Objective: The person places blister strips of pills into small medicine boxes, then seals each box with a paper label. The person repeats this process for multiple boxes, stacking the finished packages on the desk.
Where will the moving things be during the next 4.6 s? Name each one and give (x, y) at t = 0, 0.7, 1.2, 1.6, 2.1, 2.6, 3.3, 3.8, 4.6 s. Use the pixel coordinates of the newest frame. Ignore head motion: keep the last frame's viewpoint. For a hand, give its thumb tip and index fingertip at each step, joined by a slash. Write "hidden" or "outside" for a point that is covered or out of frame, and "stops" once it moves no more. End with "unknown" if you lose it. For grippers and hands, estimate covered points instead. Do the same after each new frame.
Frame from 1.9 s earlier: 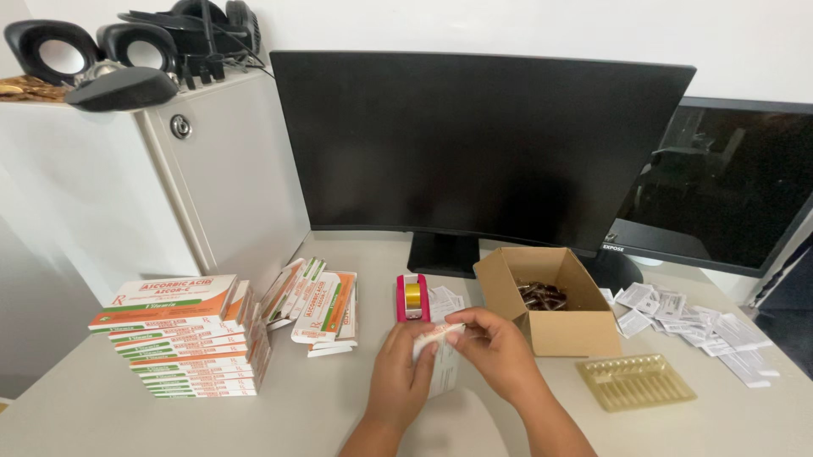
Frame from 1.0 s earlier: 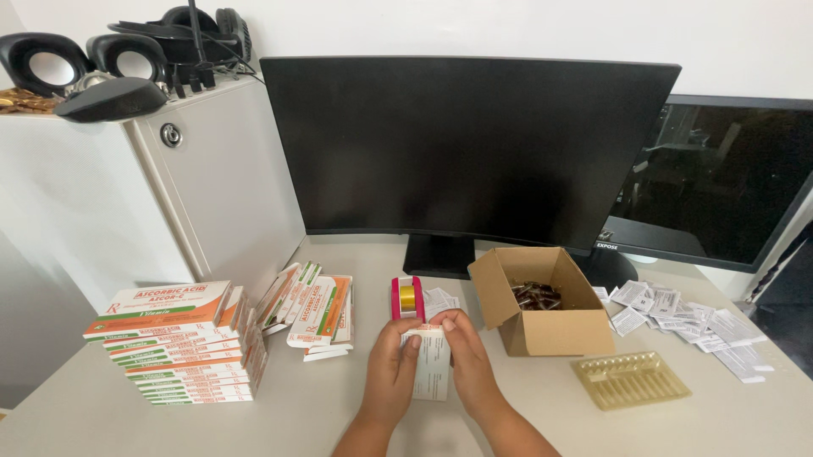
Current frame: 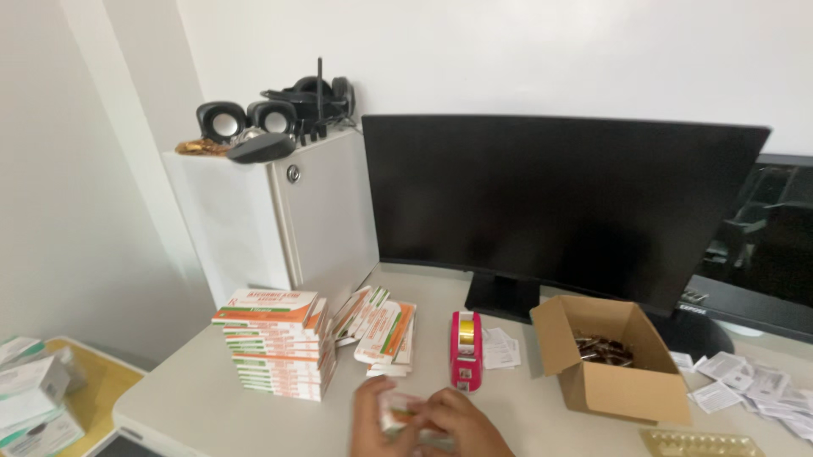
closed orange and white medicine box: (409, 420) (281, 433) (244, 428) stops
flat orange and white medicine carton: (385, 331) (385, 331) (385, 331) (385, 335) (439, 433) (425, 423) stops
clear plastic ampoule tray: (701, 446) (701, 446) (701, 446) (701, 446) (701, 446) (695, 445) (667, 447) (644, 437) (560, 447)
stack of yellowish plastic trays: (703, 447) (703, 447) (703, 447) (703, 447) (703, 447) (700, 444) (683, 444) (655, 437) (634, 426)
left hand: (412, 417)/(390, 382) outside/(312, 433) (387, 401)/(365, 365) (387, 363)/(356, 351) (403, 381)/(377, 356) outside/(596, 423) outside/(616, 400) (606, 436)/(603, 403) (533, 425)/(554, 414)
right hand: (419, 446)/(408, 410) outside/(402, 453) outside/(397, 451) outside outside outside outside/(649, 455) outside (631, 454)/(619, 417)

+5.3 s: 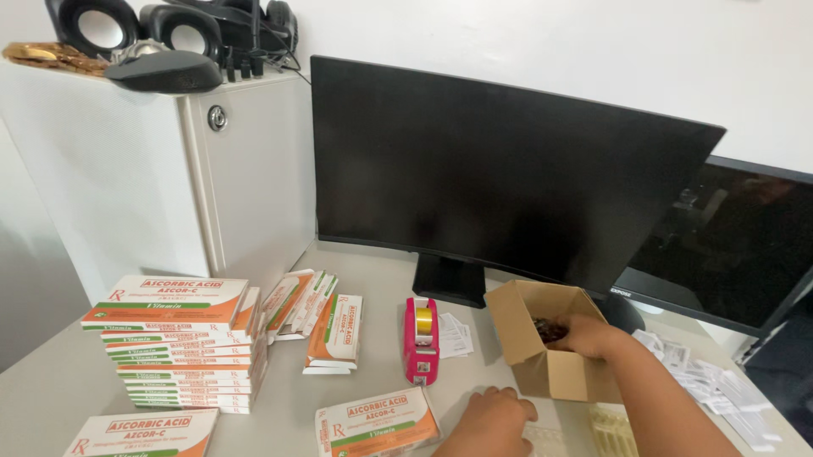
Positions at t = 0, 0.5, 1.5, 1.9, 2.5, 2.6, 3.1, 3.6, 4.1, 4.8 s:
clear plastic ampoule tray: (533, 438) (544, 430) (520, 454) (527, 436) (525, 442) (527, 442) (524, 438) (531, 443) (534, 444) (542, 453)
small bunch of brown glass ampoules: hidden hidden (529, 425) (507, 446) (499, 453) (499, 452) (498, 446) outside stops
left hand: (521, 449)/(532, 421) (524, 451)/(530, 423) (487, 421)/(495, 414) (476, 418)/(493, 404) (478, 416)/(493, 402) (480, 418)/(493, 402) (482, 418)/(491, 400) (493, 448)/(500, 409) (495, 434)/(504, 406) (522, 448)/(516, 414)
right hand: (546, 348)/(546, 326) (537, 343)/(526, 332) (532, 434)/(531, 431) outside/(510, 447) outside outside outside (523, 443)/(520, 440) (506, 442)/(508, 428) (566, 323)/(571, 323)

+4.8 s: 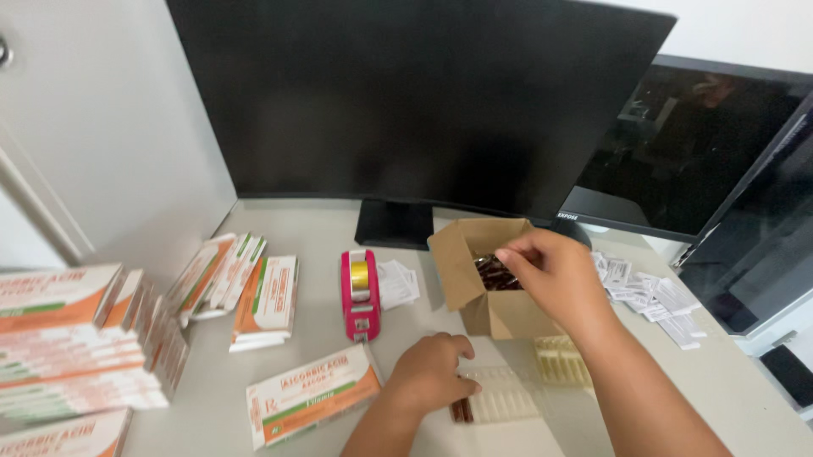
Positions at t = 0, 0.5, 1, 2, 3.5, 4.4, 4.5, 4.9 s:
brown glass ampoule: hidden hidden hidden (476, 391) (469, 413) stops
small bunch of brown glass ampoules: hidden hidden hidden hidden hidden (507, 292) (490, 345) (475, 400)
left hand: (474, 393)/(467, 359) (493, 382)/(491, 364) (481, 354)/(480, 346) (460, 365)/(463, 352) (467, 385)/(466, 364) (464, 359)/(462, 341) (461, 364)/(461, 345) (445, 378)/(453, 364)
right hand: (509, 262)/(515, 261) (480, 292)/(471, 284) (495, 299)/(484, 295) (486, 416)/(488, 408) (484, 300)/(474, 288) (518, 308)/(508, 290) (500, 353)/(490, 335) (477, 401)/(474, 388)

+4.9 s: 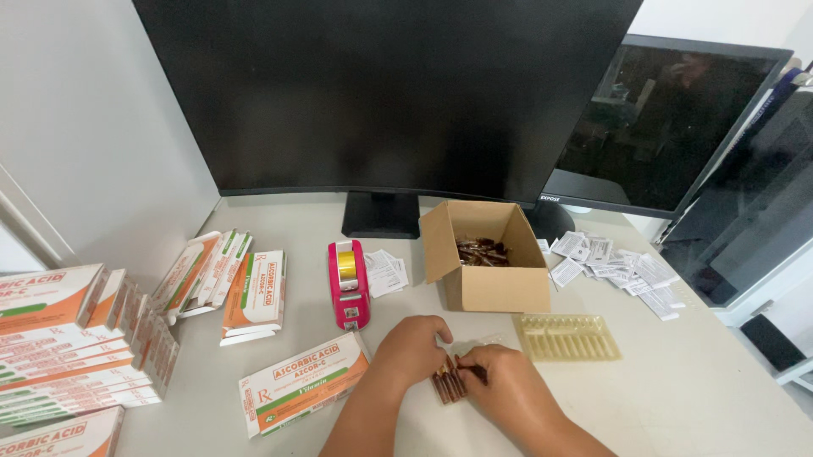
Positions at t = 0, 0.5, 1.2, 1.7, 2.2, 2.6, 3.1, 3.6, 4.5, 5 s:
small bunch of brown glass ampoules: hidden hidden hidden hidden hidden hidden (478, 260) (498, 261) (483, 368) (490, 364)
left hand: (436, 354)/(444, 340) (476, 395)/(447, 346) (472, 391)/(449, 349) (469, 378)/(451, 350) (478, 374)/(459, 354) (477, 375)/(459, 351) (476, 373)/(463, 349) (474, 373)/(467, 349) (467, 367)/(465, 348) (476, 366)/(461, 347)
right hand: (467, 374)/(465, 361) (479, 358)/(473, 346) (473, 368)/(474, 369) (481, 374)/(482, 370) (482, 257)/(482, 235) (481, 285)/(478, 268) (482, 268)/(484, 261) (504, 270)/(499, 266) (483, 375)/(479, 356) (497, 372)/(479, 340)

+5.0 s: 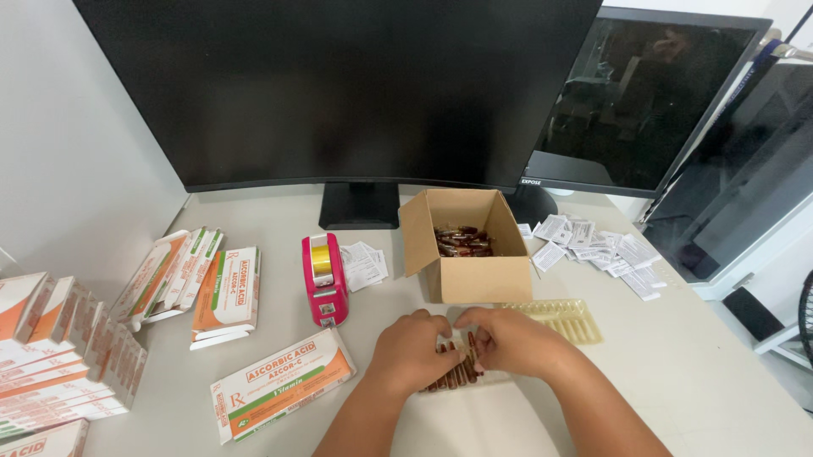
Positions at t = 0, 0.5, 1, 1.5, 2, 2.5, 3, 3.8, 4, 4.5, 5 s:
clear plastic ampoule tray: (460, 364) (459, 367) (460, 365) (459, 365) (485, 370) (484, 358) (484, 356) (461, 360) (457, 362) (454, 361) (448, 361)
small bunch of brown glass ampoules: (473, 355) (467, 355) (473, 363) (474, 366) (453, 356) stops
brown glass ampoule: hidden hidden hidden hidden hidden hidden hidden (502, 360) (489, 376) (471, 358) (473, 357)
left hand: (459, 358)/(445, 340) (474, 384)/(450, 344) (466, 364)/(450, 343) (463, 362)/(447, 339) (493, 388)/(474, 349) (472, 364)/(464, 362) (471, 367)/(472, 359) (473, 393)/(469, 347) (470, 397)/(465, 348) (471, 393)/(472, 352) (464, 384)/(465, 359)
right hand: (481, 363)/(463, 332) (480, 365)/(469, 346) (474, 365)/(479, 353) (492, 366)/(476, 358) (483, 227)/(476, 221) (461, 277)/(455, 247) (462, 271)/(462, 263) (521, 342)/(509, 331) (494, 353)/(487, 342) (475, 335)/(471, 328) (482, 365)/(471, 352)

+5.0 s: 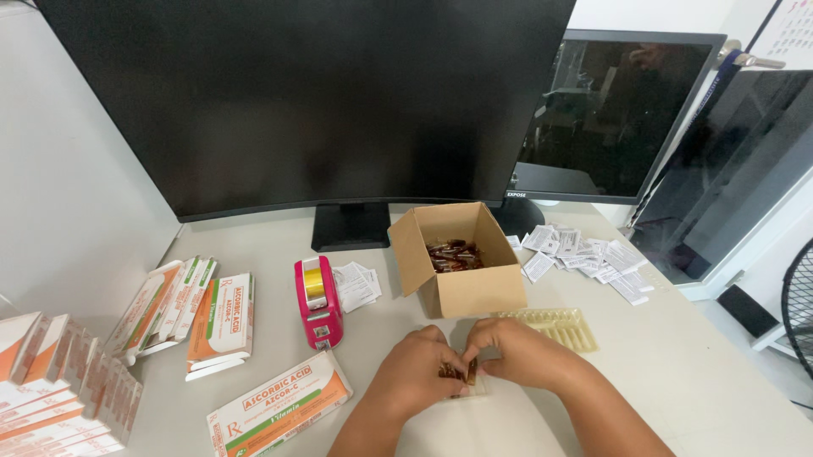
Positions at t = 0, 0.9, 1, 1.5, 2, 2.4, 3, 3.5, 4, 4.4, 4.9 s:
brown glass ampoule: (471, 371) (448, 366) (449, 365) (451, 360) (456, 367) (478, 376) hidden hidden hidden hidden hidden
left hand: (464, 398)/(463, 372) (454, 400)/(443, 350) (458, 399)/(445, 349) (456, 404)/(441, 349) (462, 407)/(449, 359) (485, 329)/(477, 323) (454, 275)/(447, 268) (448, 272)/(442, 272) (486, 239)/(472, 241) (447, 371)/(451, 358) (462, 392)/(451, 361)
right hand: (481, 377)/(469, 365) (473, 377)/(455, 372) (467, 372)/(454, 371) (460, 373)/(454, 344) (462, 373)/(460, 352) (493, 333)/(493, 336) (468, 258)/(465, 258) (464, 261)/(461, 266) (485, 240)/(481, 232) (460, 355)/(453, 333) (459, 353)/(454, 334)

